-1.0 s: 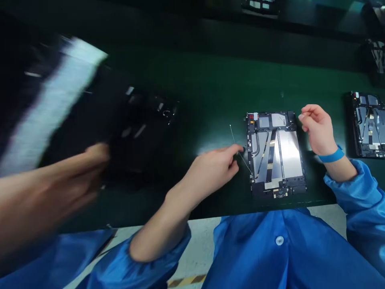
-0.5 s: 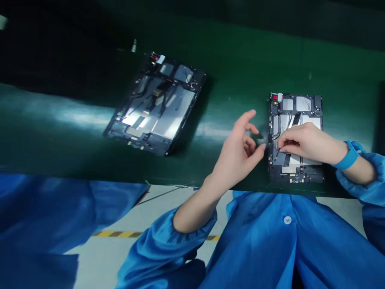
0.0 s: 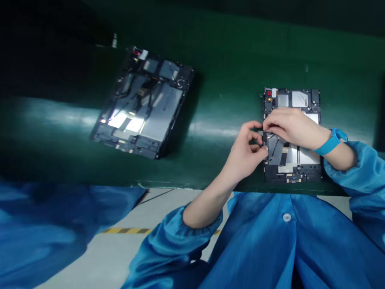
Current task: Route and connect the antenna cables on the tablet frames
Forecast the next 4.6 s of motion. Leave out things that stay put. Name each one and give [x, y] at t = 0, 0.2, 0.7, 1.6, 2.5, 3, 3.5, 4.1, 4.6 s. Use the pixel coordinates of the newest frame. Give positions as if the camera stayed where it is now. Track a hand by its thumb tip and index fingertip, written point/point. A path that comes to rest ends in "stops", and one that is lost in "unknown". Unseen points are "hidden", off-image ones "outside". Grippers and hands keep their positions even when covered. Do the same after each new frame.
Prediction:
open tablet frame with antenna cables: [292, 134] [292, 135] [292, 136] [288, 136] [262, 133] [143, 107] stops
open tablet frame with antenna cables: outside outside outside outside outside outside outside [299, 128] [289, 143]
left hand: [267, 150]/[261, 128] [267, 142]/[259, 127] [265, 137]/[259, 124] [265, 115]/[253, 102] [240, 123]/[234, 99] unknown
right hand: [267, 128]/[263, 133] [266, 128]/[263, 133] [269, 115]/[262, 121] [275, 108]/[266, 103] [279, 149]/[290, 113] unknown

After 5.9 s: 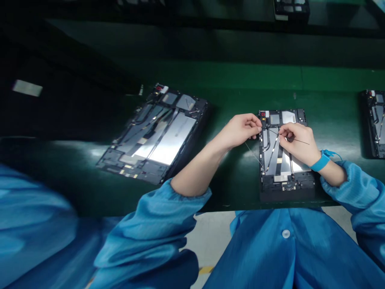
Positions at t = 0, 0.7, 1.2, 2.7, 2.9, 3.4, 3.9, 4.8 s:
left hand: [260, 132]/[260, 128] [261, 134]/[260, 127] [260, 134]/[259, 128] [259, 124]/[260, 128] [269, 129]/[269, 130] [281, 131]/[282, 128] [292, 125]/[293, 127] [299, 123]/[301, 124]
right hand: [283, 137]/[278, 137] [283, 137]/[278, 137] [282, 137]/[278, 137] [287, 135]/[283, 132] [297, 121]/[295, 118] [304, 128]/[306, 125] [304, 126]/[311, 123] [306, 121]/[316, 118]

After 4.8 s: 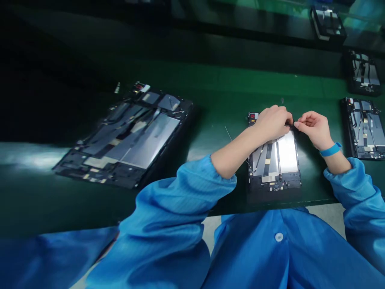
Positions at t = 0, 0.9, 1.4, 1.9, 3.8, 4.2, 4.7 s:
right hand: [292, 125]/[301, 121] [287, 128]/[291, 122] stops

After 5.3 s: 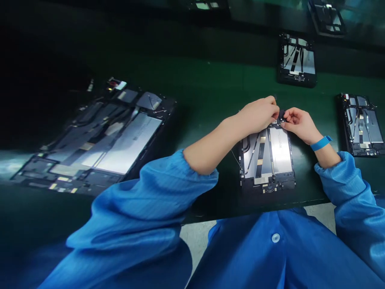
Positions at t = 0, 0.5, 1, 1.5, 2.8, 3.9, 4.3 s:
left hand: [273, 119]/[274, 122] [273, 120]/[273, 123] [273, 120]/[273, 124] [273, 120]/[273, 124] [244, 166]/[240, 144] [240, 154]/[236, 140] [239, 148]/[234, 134]
right hand: [281, 126]/[285, 119] [280, 127]/[283, 120] [279, 127]/[284, 119] [280, 127]/[283, 120] [244, 149]/[240, 153] [245, 132]/[238, 136] [245, 129]/[239, 131]

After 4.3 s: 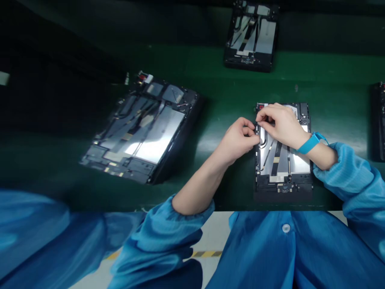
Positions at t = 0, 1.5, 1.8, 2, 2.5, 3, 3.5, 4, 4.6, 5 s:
open tablet frame with antenna cables: [283, 150] [275, 141] [209, 132] [137, 121] [136, 128] stops
open tablet frame with antenna cables: [252, 35] [252, 35] [252, 35] [252, 35] [268, 94] [279, 133] [299, 171] [299, 179] [298, 173] [294, 171]
right hand: [263, 122]/[257, 124] [288, 145]/[296, 117] [245, 88]/[256, 75] [238, 50]/[243, 51] unknown

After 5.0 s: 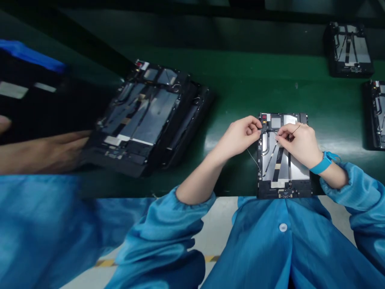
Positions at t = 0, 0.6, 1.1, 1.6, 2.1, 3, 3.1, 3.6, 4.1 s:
left hand: [260, 135]/[261, 131] [263, 137]/[258, 132] [260, 130]/[260, 135] [262, 132]/[262, 135] [261, 128]/[260, 135] [273, 141]/[271, 140] [274, 146]/[273, 142] [281, 145]/[279, 144] [294, 130]/[295, 135]
right hand: [279, 138]/[277, 138] [280, 139]/[275, 139] [285, 140]/[281, 140] [284, 139]/[280, 140] [282, 142]/[277, 144] [295, 129]/[295, 127] [296, 128]/[292, 128] [298, 135]/[301, 132] [300, 133]/[308, 131]

